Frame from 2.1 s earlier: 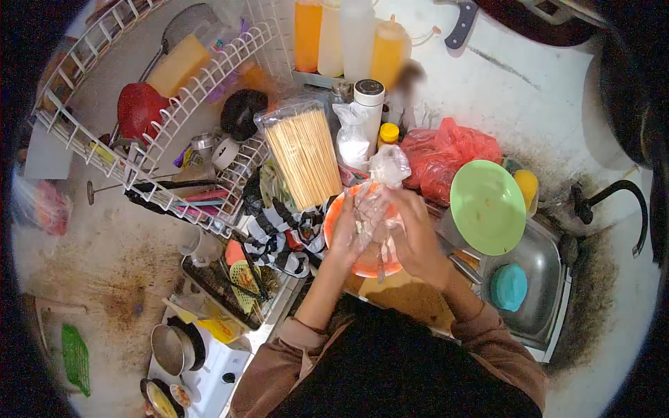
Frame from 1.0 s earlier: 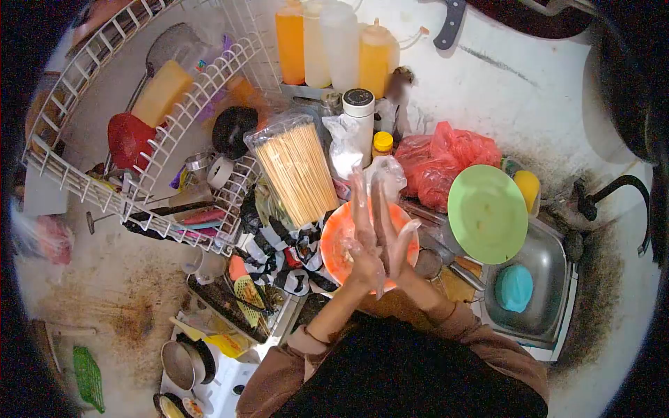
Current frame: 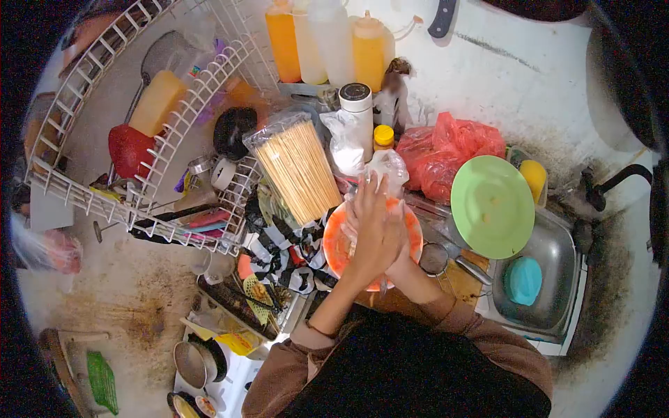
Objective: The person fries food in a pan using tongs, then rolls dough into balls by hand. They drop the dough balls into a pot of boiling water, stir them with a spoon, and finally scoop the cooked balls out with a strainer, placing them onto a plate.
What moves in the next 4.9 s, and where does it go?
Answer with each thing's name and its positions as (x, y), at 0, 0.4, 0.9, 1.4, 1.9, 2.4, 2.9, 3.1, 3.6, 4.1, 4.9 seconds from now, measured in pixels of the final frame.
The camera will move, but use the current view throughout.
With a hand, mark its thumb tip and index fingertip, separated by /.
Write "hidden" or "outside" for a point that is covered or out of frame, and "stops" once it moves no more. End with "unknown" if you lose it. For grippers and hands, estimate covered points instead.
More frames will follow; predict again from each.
small white dough ball: hidden (391, 235) (367, 254) (301, 341) hidden hidden hidden hidden hidden (191, 385) hidden
left hand: (395, 209)/(383, 179) (379, 241)/(368, 210) (369, 262)/(350, 238) (306, 352)/(279, 336) outside/(226, 417) (251, 389)/(254, 394) (250, 385)/(258, 391) (245, 387)/(258, 393) (254, 390)/(262, 394) (254, 413)/(258, 412) (251, 398)/(256, 396)
right hand: (409, 204)/(367, 188) (414, 196)/(370, 185) (392, 215)/(363, 212) (299, 344)/(299, 331) (227, 386)/(228, 386) (232, 383)/(233, 376) (253, 375)/(252, 360) (255, 375)/(252, 360) (250, 394)/(251, 390) (193, 387)/(192, 384) (258, 395)/(258, 388)

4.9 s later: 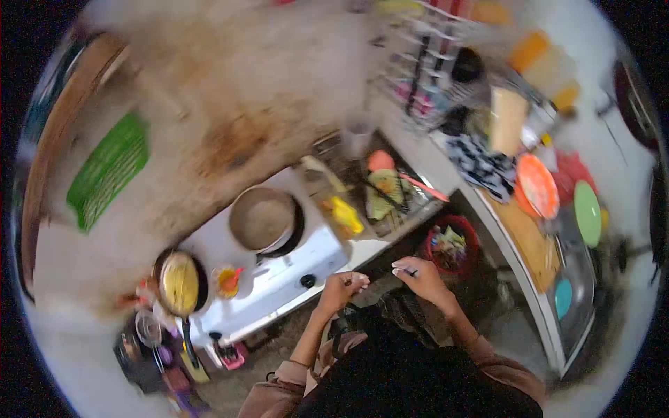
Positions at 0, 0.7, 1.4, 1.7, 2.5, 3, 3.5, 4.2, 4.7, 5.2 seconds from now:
small white dough ball: hidden hidden (535, 187) (559, 183) hidden hidden hidden hidden (548, 181) (426, 209)
left hand: (363, 280)/(366, 281) (540, 182)/(542, 176) (523, 190)/(521, 186) (562, 165)/(554, 153) (588, 173)/(581, 145) (581, 196)/(574, 161) unknown
right hand: (397, 272)/(396, 266) (538, 194)/(537, 186) (547, 191)/(544, 187) (563, 185)/(558, 176) (597, 186)/(577, 158) (591, 180)/(569, 154) (588, 182)/(568, 154) (588, 180)/(568, 156) (554, 173)/(550, 167) (412, 263)/(403, 263)

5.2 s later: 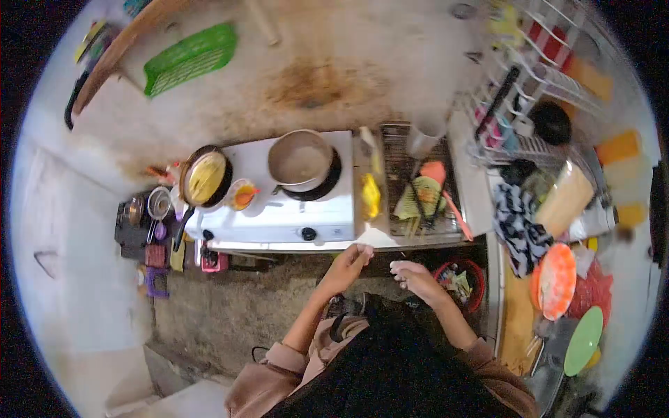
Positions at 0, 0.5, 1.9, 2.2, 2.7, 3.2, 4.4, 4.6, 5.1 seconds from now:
small white dough ball: (435, 228) (288, 177) hidden hidden hidden hidden hidden hidden hidden
left hand: (369, 253)/(371, 251) (272, 257)/(275, 257) (518, 288)/(514, 283) (554, 273)/(557, 271) (545, 278)/(552, 272) (589, 297)/(597, 280) (598, 289)/(602, 272) (597, 292)/(602, 270) (577, 267)/(578, 243)
right hand: (398, 270)/(391, 266) (288, 184)/(286, 176) (535, 307)/(539, 302) (551, 284)/(552, 281) (558, 290)/(558, 283) (579, 290)/(581, 278) (591, 298)/(607, 292) (592, 305)/(608, 294) (564, 271)/(555, 249)

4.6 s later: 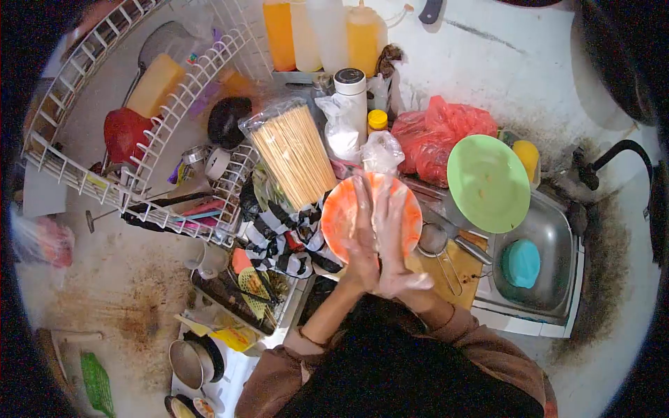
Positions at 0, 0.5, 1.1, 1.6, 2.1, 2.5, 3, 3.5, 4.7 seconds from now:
small white dough ball: hidden (326, 273) (225, 357) (189, 383) (187, 377) hidden hidden hidden hidden
left hand: (344, 257)/(358, 178) (285, 281)/(284, 233) (227, 396)/(229, 392) (232, 414)/(233, 410) outside/(231, 415) (228, 417)/(232, 414) (260, 376)/(262, 373) (332, 260)/(327, 257) (383, 214)/(378, 189)
right hand: (375, 256)/(400, 183) (339, 233)/(303, 240) (272, 380)/(274, 378) (189, 385)/(188, 380) (186, 379)/(189, 374) (187, 384)/(188, 380) (275, 374)/(273, 368) (373, 245)/(373, 237) (384, 208)/(370, 218)

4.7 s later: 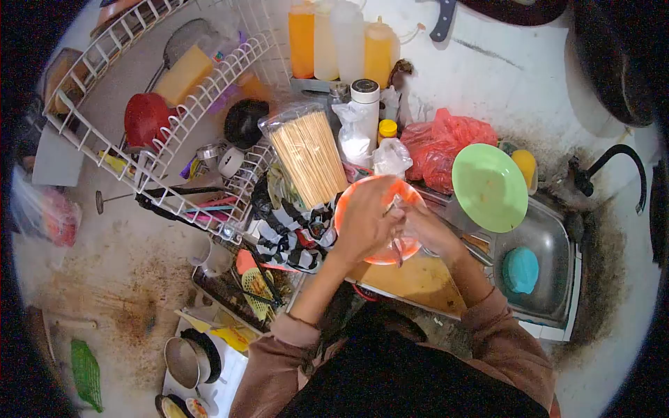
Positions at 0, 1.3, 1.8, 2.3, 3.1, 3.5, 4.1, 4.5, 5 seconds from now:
sticky white dough piece: hidden (397, 224) (366, 227) (361, 241) (197, 345) (154, 382) (157, 376) (167, 368) (169, 370)
left hand: (398, 206)/(394, 182) (346, 226)/(376, 168) (291, 206)/(353, 163) (294, 202)/(365, 180) (221, 364)/(239, 352) (224, 416)/(233, 408) outside/(227, 413) stops
right hand: (397, 203)/(383, 213) (486, 217)/(431, 161) (390, 231)/(390, 211) (369, 253)/(364, 233) (198, 348)/(185, 328) (151, 381)/(146, 372) (153, 377)/(153, 368) (165, 367)/(159, 360) (168, 366)/(163, 364)

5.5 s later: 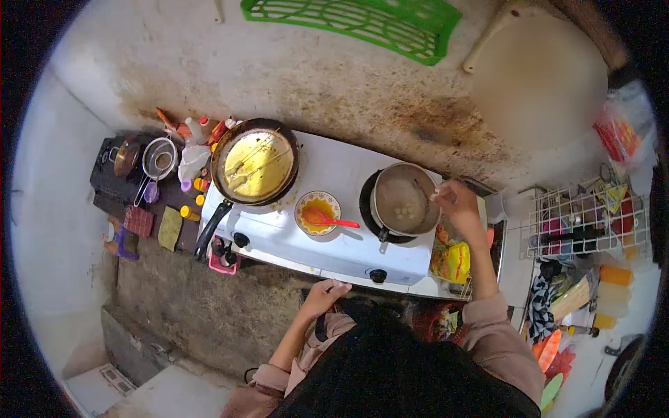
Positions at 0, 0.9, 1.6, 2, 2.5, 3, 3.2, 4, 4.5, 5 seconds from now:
left hand: (347, 287)/(347, 289) (447, 298)/(443, 306) (527, 337)/(523, 335) (558, 358)/(558, 352) (556, 354)/(556, 350) (555, 351)/(556, 345) (552, 350)/(554, 345) (571, 348)/(568, 346) (558, 366)/(564, 355) (558, 369)/(564, 357)
right hand: (435, 197)/(439, 191) (457, 314)/(459, 306) (541, 357)/(534, 339) (553, 374)/(558, 372) (555, 365)/(558, 360) (554, 359)/(554, 358) (555, 357)/(555, 358) (566, 365)/(567, 351) stops

